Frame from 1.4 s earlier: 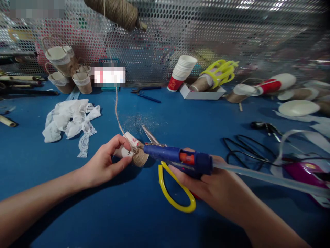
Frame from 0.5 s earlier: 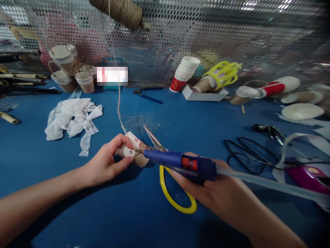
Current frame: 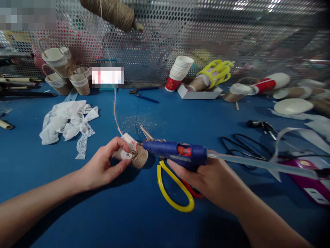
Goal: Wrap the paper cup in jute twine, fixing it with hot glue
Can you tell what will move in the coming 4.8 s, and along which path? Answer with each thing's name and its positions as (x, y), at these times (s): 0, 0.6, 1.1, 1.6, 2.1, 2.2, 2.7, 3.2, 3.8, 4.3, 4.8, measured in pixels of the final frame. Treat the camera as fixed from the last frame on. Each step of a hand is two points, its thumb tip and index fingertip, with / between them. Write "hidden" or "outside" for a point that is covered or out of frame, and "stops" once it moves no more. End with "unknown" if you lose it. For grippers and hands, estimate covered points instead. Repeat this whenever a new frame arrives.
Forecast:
blue hot glue gun: (178, 152) (179, 154) (180, 158) (179, 155) (175, 166) (175, 166) (178, 152) (177, 151) (190, 126) (167, 118) (167, 120)
jute twine strand: (115, 112) (115, 112) (115, 112) (115, 112) (115, 112) (115, 112) (115, 112) (115, 112) (115, 112) (115, 112) (132, 111)
left hand: (127, 159)/(127, 154) (128, 159)/(128, 154) (128, 160)/(127, 153) (128, 159)/(127, 152) (128, 158)/(127, 152) (128, 159)/(127, 152) (127, 160)/(127, 153) (127, 160)/(126, 153) (126, 162)/(127, 156) (128, 166)/(128, 162) (130, 165)/(129, 157)
right hand: (170, 161)/(175, 170) (173, 163)/(176, 171) (174, 165)/(172, 170) (172, 165)/(175, 173) (170, 174)/(175, 183) (171, 172)/(174, 183) (170, 163)/(177, 174) (170, 162)/(184, 177) (177, 136)/(180, 143) (164, 120)/(171, 122) (132, 131)/(133, 133)

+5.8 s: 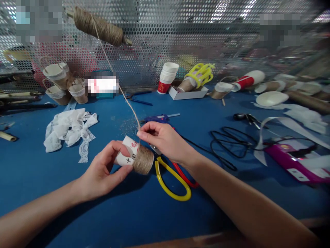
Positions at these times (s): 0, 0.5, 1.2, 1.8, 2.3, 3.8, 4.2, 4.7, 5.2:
twine-wrapped paper cup: (137, 156) (135, 153) (139, 144) (129, 151) (131, 150) (131, 151) (134, 155) (132, 150) (130, 148)
blue hot glue gun: (161, 120) (161, 120) (161, 120) (161, 120) (161, 120) (161, 122) (163, 118) (178, 127) (173, 150)
jute twine strand: (134, 112) (131, 113) (128, 106) (127, 116) (128, 118) (119, 116) stops
left hand: (130, 165)/(127, 157) (129, 166)/(126, 157) (118, 142)/(122, 133) (130, 151)/(132, 149) (128, 148)/(132, 152) (131, 157)/(133, 154) (133, 162)/(135, 162) (130, 155)/(129, 156) (129, 154)/(131, 149)
right hand: (137, 133)/(139, 136) (137, 134)/(139, 140) (137, 131)/(132, 137) (135, 140)/(136, 145) (135, 140)/(137, 145) (164, 125)/(167, 128) (168, 127)/(168, 122) (168, 142)/(165, 145) (164, 160)/(168, 165)

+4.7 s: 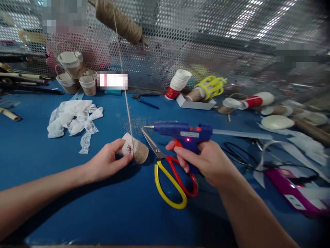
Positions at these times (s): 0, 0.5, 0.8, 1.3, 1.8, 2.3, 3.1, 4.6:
blue hot glue gun: (186, 134) (176, 156) (174, 161) (175, 162) (177, 157) (178, 157) (180, 150) (180, 151)
left hand: (132, 154)/(131, 155) (132, 152)/(134, 148) (132, 151)/(134, 145) (132, 151)/(134, 146) (132, 152)/(135, 145) (132, 152)/(135, 146) (130, 154)/(131, 150) (130, 154)/(132, 147)
right hand: (173, 147)/(169, 150) (166, 165)/(169, 171) (168, 165)/(167, 170) (168, 167)/(165, 167) (170, 163)/(168, 167) (169, 164)/(172, 174) (169, 159)/(186, 177) (168, 162)/(183, 180)

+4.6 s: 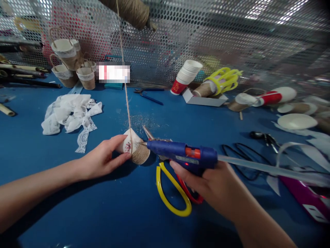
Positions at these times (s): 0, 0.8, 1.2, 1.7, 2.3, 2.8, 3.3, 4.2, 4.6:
twine-wrapped paper cup: (135, 147) (134, 147) (134, 147) (134, 148) (138, 153) (137, 153) (139, 155) (138, 152) (137, 152)
blue hot glue gun: (186, 154) (182, 126) (170, 120) (175, 124) stops
jute twine strand: (128, 112) (128, 112) (128, 112) (128, 106) (154, 112) (160, 113) (156, 112) (146, 108) (145, 109)
left hand: (130, 154)/(132, 146) (130, 154)/(133, 145) (130, 154)/(133, 145) (130, 154)/(131, 148) (132, 160)/(134, 154) (132, 158)/(128, 156) (132, 161)/(130, 157) (129, 161)/(133, 158) (128, 163)/(138, 150)
right hand: (172, 165)/(188, 186) (173, 132)/(177, 138) (168, 120)/(178, 129) (123, 118)/(128, 122) (148, 131)/(152, 131) (154, 128)/(157, 130) (151, 130)/(155, 131) (147, 130)/(148, 137) (146, 131)/(147, 137)

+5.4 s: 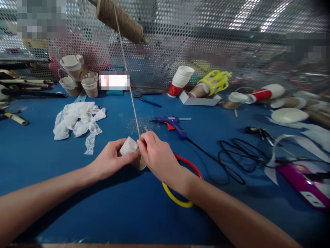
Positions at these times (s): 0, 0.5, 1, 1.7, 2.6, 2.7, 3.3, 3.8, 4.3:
twine-wrapped paper cup: (133, 153) (133, 149) (130, 148) (136, 152) (146, 179) (146, 180) (141, 163) (143, 167) (141, 160)
jute twine strand: (136, 117) (139, 117) (133, 118) (129, 101) (135, 119) (135, 122) (124, 123) (115, 128) (120, 119)
left hand: (140, 154)/(137, 152) (136, 159)/(136, 150) (136, 152)/(135, 150) (139, 157)/(140, 150) (147, 186)/(154, 177) (147, 187)/(154, 178) (141, 165)/(142, 159) (143, 168)/(137, 170) (143, 163)/(143, 160)
right hand: (140, 141)/(140, 143) (143, 139)/(143, 143) (137, 145)/(136, 146) (120, 72)/(122, 83) (163, 175)/(163, 184) (159, 171)/(154, 179) (141, 149)/(131, 147) (126, 149)/(126, 148) (175, 128)/(179, 131)

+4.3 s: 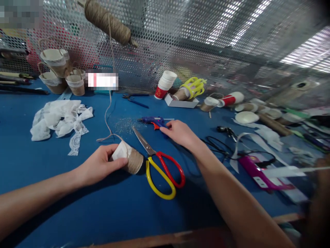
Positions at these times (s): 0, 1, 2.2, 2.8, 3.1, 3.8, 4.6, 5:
blue hot glue gun: (156, 123) (178, 150) (175, 157) (176, 153) (175, 150) (176, 155) (176, 157) (176, 159)
right hand: (160, 127)/(164, 129) (165, 162)/(174, 175) (165, 166)/(165, 176) (164, 165)/(176, 181) (164, 163)/(179, 178) (165, 167)/(174, 184) unknown

